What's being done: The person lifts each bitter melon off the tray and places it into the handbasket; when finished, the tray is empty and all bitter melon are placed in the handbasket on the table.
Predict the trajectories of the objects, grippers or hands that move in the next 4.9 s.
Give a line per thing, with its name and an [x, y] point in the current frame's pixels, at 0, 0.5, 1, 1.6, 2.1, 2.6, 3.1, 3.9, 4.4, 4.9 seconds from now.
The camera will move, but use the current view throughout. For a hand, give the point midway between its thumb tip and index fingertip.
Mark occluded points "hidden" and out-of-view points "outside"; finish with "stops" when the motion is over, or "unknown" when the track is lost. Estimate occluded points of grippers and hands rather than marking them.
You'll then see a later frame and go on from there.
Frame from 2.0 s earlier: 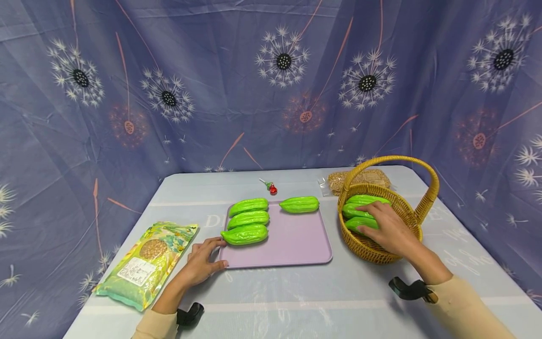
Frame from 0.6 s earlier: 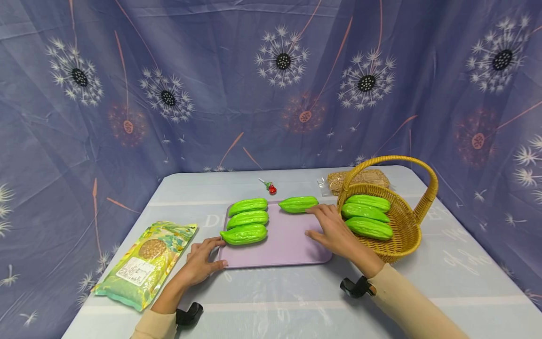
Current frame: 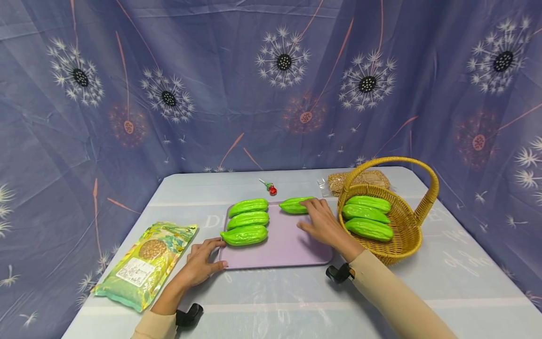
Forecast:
green bitter melon: [299, 205] [299, 205] [297, 206] [298, 206] [297, 205] [292, 212] [292, 218] [299, 221] [317, 223] [348, 221]
right hand: [300, 214] [297, 210] [297, 207] [299, 205] [296, 205] [291, 212] [292, 219] [299, 221] [319, 222] [350, 221]

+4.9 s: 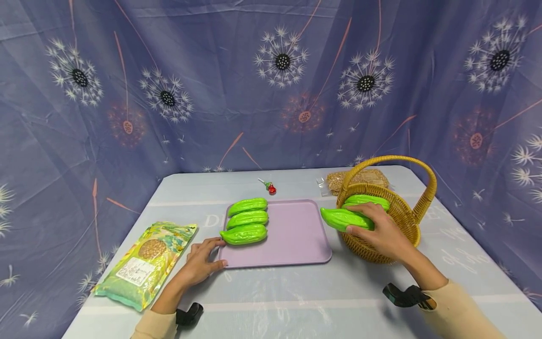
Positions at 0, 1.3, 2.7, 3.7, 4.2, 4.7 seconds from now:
green bitter melon: [346, 219] [372, 236] stops
right hand: [349, 220] [379, 236] [374, 240] [364, 233] [334, 231] [298, 236]

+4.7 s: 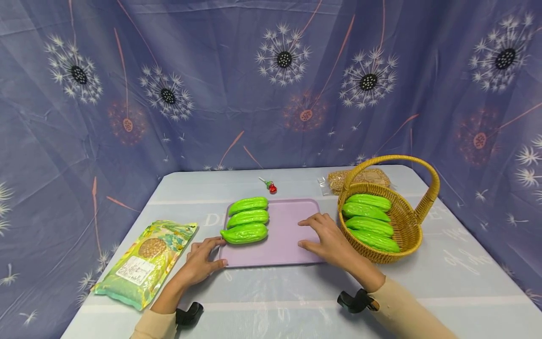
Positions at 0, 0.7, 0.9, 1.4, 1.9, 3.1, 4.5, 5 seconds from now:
green bitter melon: [246, 234] [246, 234] [246, 234] [246, 234] [243, 234] [244, 238] [258, 243] [270, 240]
right hand: [300, 236] [267, 236] [260, 236] [249, 234] [246, 235] [246, 240] [265, 241] [277, 242]

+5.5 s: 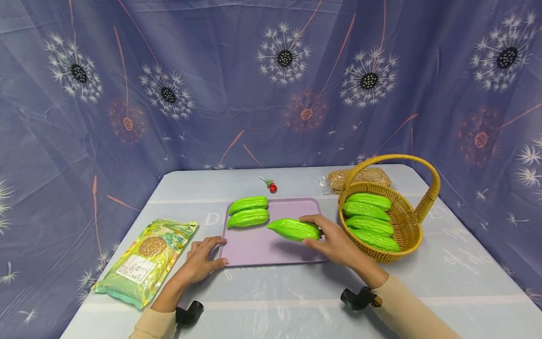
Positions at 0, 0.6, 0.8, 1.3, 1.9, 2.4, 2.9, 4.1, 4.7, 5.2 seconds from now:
green bitter melon: [295, 230] [335, 217] [348, 216] [379, 218] [398, 219] stops
right hand: [302, 233] [344, 223] [359, 223] [390, 225] [406, 225] [408, 224] [407, 226] [409, 227] [400, 223] [377, 220]

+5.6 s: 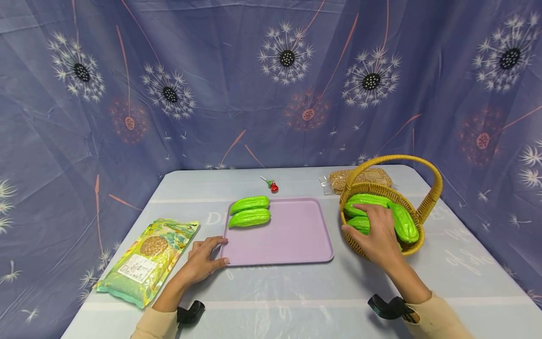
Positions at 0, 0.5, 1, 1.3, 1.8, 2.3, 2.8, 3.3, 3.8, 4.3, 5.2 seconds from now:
green bitter melon: [251, 218] [251, 218] [251, 218] [251, 218] [251, 218] [251, 218] [251, 218] [251, 217] [250, 218] [254, 218] [275, 224]
right hand: [352, 218] [322, 220] [296, 221] [286, 223] [272, 220] [263, 216] [259, 216] [258, 215] [258, 217] [263, 216] [288, 224]

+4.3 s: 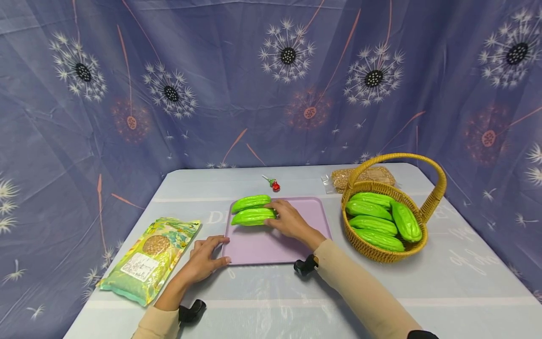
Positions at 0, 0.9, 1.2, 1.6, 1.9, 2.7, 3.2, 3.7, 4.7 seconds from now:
green bitter melon: [255, 217] [276, 224] [287, 225] [309, 222] [332, 215] [369, 205] [375, 205] [377, 203] [376, 189]
right hand: [264, 215] [289, 224] [302, 225] [325, 224] [350, 219] [386, 211] [395, 208] [397, 204] [389, 188]

